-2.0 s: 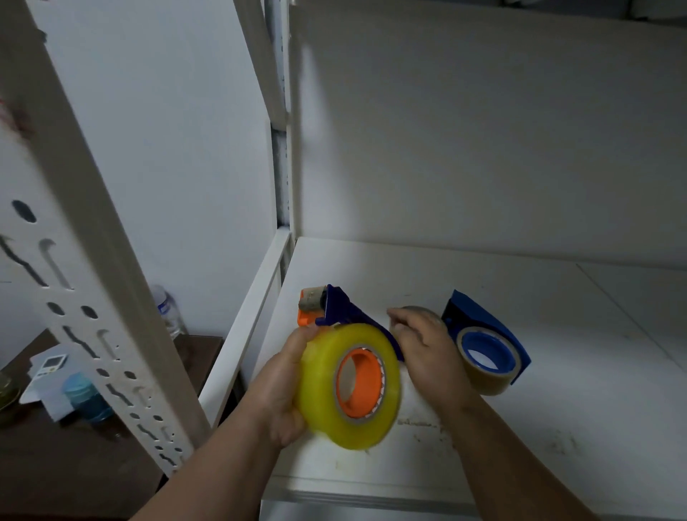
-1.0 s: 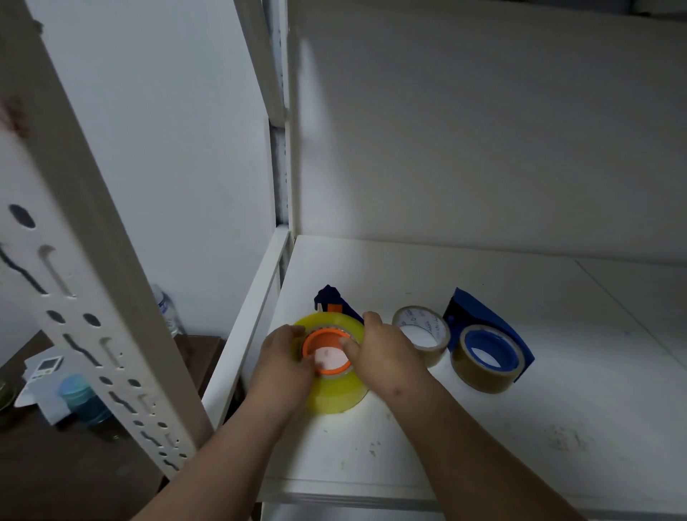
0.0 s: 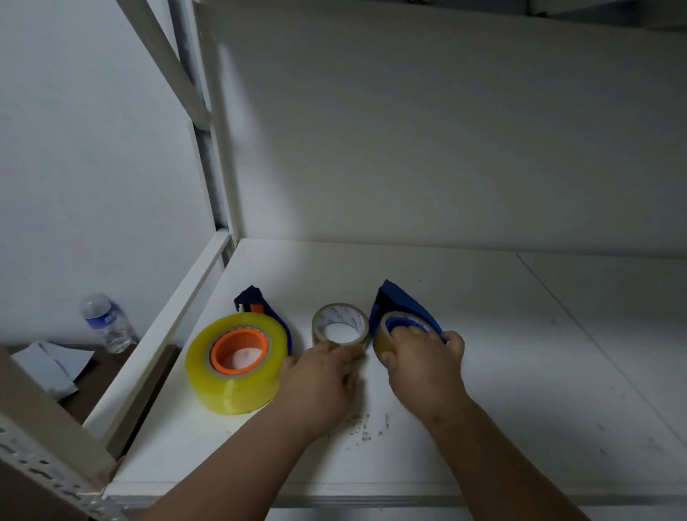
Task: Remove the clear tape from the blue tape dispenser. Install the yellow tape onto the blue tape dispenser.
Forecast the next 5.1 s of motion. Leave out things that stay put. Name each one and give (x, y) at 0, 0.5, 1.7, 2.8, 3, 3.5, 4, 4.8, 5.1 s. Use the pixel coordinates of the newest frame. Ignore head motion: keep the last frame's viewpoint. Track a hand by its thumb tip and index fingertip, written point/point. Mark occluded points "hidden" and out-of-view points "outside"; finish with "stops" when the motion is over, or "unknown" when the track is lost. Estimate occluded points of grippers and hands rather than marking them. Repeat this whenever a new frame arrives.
blue tape dispenser: (403, 313) (387, 328) (333, 363) (407, 363) (445, 393) outside outside outside outside
brownish clear tape roll: (401, 334) (396, 331) (410, 313) (393, 300) stops
brownish clear tape roll: (340, 328) (317, 302) stops
left hand: (350, 366)/(365, 337) (373, 322)/(388, 337) (302, 335)/(319, 346) (370, 338)/(392, 348) (404, 377)/(423, 384) outside outside outside outside
right hand: (392, 344)/(392, 341) (396, 330)/(393, 329) (417, 330)/(413, 307) (423, 330)/(407, 329) (460, 362)/(446, 357) outside outside outside outside

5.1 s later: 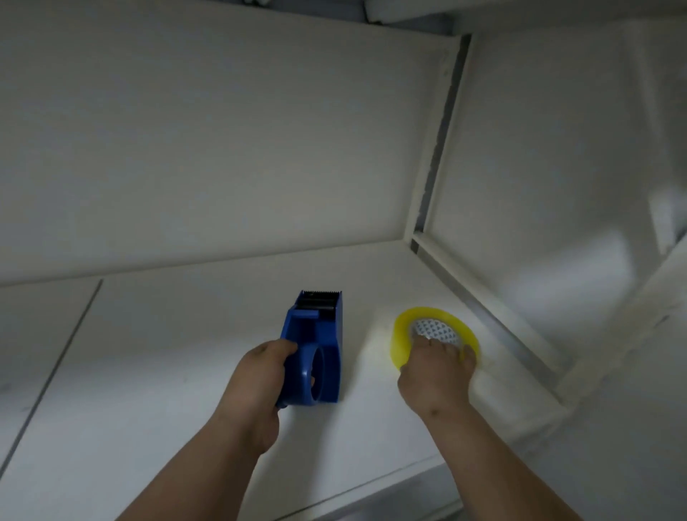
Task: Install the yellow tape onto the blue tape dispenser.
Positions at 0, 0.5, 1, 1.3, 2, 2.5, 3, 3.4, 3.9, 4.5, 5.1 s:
blue tape dispenser: (312, 349) (112, 385) outside outside outside outside outside hidden hidden hidden hidden
yellow tape roll with patterned white core: (434, 337) (262, 344) outside outside outside outside outside outside outside outside outside
left hand: (292, 350)/(309, 353) (76, 400)/(101, 392) outside outside outside outside outside unknown
right hand: (411, 364)/(417, 335) (230, 357)/(239, 345) outside outside unknown

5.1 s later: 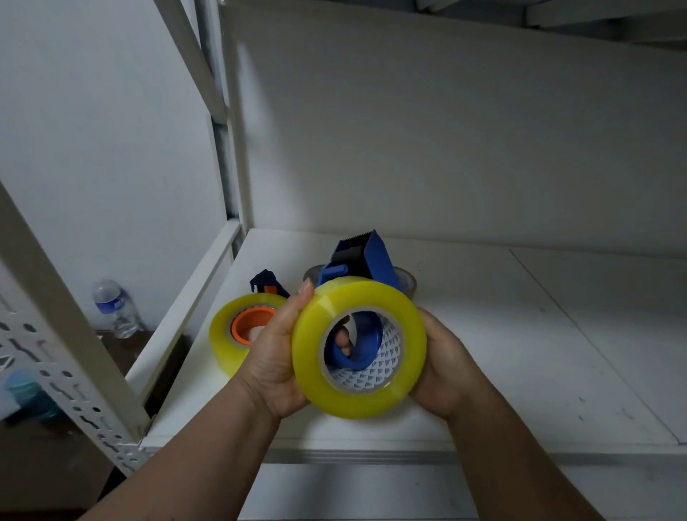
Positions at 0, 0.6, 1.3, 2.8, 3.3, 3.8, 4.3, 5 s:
blue tape dispenser: (360, 271) (362, 270) (371, 265) (373, 273) (342, 266) (324, 265) (333, 268) (328, 270)
yellow tape roll with patterned white core: (360, 348) (359, 349) (368, 347) (357, 345) (347, 330) (337, 322) (349, 328) (347, 327)
left hand: (324, 288)/(356, 310) (326, 292)/(352, 306) (340, 291)/(365, 308) (348, 283)/(377, 303) (334, 278)/(367, 294) (291, 253)/(354, 286) (313, 266)/(365, 284) (305, 264)/(362, 283)
right hand: (399, 305)/(374, 307) (411, 305)/(368, 301) (410, 294)/(369, 295) (381, 317)/(402, 305) (385, 314)/(366, 324) (343, 367)/(341, 342) (371, 290)/(367, 327) (350, 335)/(363, 320)

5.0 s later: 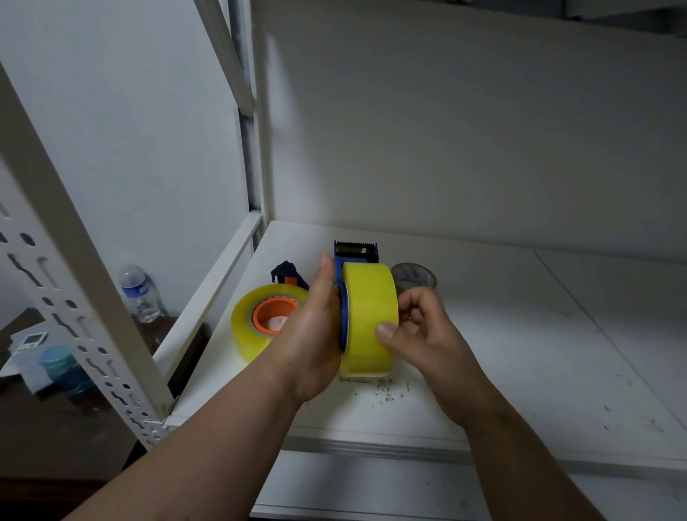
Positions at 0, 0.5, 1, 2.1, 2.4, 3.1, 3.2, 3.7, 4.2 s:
blue tape dispenser: (352, 262) (340, 277) (335, 274) (375, 266) (378, 272) (372, 278) stops
yellow tape roll with patterned white core: (369, 320) (364, 324) (366, 324) (376, 336) (384, 335) (382, 350) (382, 351) (378, 348) (374, 350)
left hand: (329, 256)/(385, 277) (335, 262)/(384, 283) (339, 274)/(379, 287) (358, 274)/(395, 297) (407, 349)/(393, 305) (405, 353)/(381, 319) (405, 350)/(373, 324) (400, 342)/(365, 326) (395, 331)/(366, 320)
right hand: (373, 328)/(385, 314) (360, 361)/(379, 299) (373, 314)/(388, 292) (391, 289)/(388, 292) (405, 274)/(406, 276) (427, 268)/(428, 273) (428, 271)/(429, 276) (402, 275)/(412, 291) (406, 277)/(419, 294)

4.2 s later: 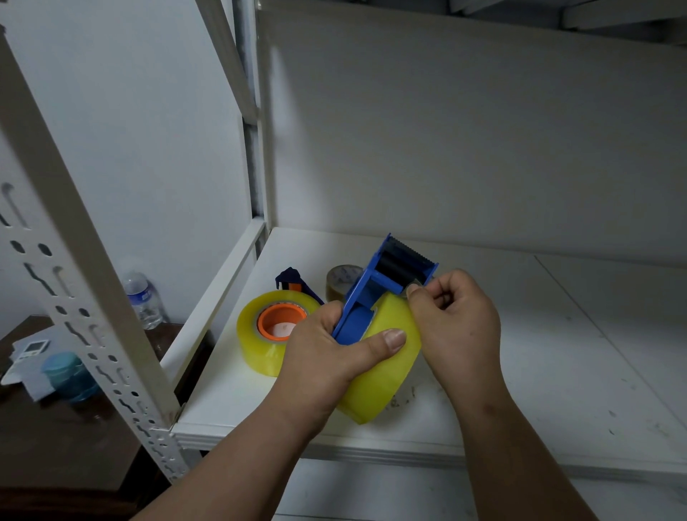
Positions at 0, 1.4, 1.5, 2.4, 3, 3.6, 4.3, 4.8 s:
blue tape dispenser: (378, 285) (372, 277) (372, 279) (369, 278) (373, 274) (368, 275) (379, 280) (375, 287)
yellow tape roll with patterned white core: (381, 356) (375, 343) (374, 343) (366, 347) (376, 340) (365, 342) (371, 348) (371, 353)
left hand: (403, 338)/(373, 326) (387, 330)/(380, 318) (388, 340)/(378, 315) (383, 346)/(375, 317) (387, 349)/(382, 308) (380, 331)/(374, 316) (382, 339)/(385, 319) (393, 331)/(381, 327)
right hand: (412, 283)/(424, 300) (408, 262)/(422, 273) (407, 265)/(421, 276) (404, 262)/(418, 273) (417, 264)/(429, 271) (407, 267)/(419, 276) (404, 256)/(415, 264) (402, 252)/(411, 263)

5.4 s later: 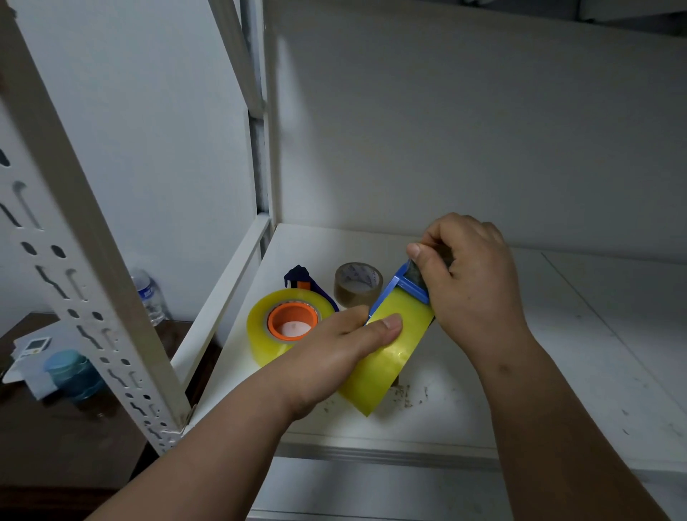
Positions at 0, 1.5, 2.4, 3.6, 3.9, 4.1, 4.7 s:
blue tape dispenser: (406, 286) (411, 298) (399, 304) (405, 299) (408, 292) (411, 287) (413, 276)
yellow tape roll with patterned white core: (385, 350) (377, 360) (368, 356) (376, 354) (379, 350) (382, 346) (387, 337)
left hand: (398, 320)/(405, 330) (397, 305)/(387, 335) (392, 302)/(371, 339) (382, 318)/(376, 337) (380, 313)/(378, 322) (380, 310)/(388, 315) (386, 296)/(389, 307)
right hand: (417, 242)/(426, 254) (439, 222)/(448, 237) (440, 212)/(451, 228) (457, 230)/(463, 244) (446, 245)/(454, 261) (449, 240)/(456, 261) (429, 276)/(431, 273)

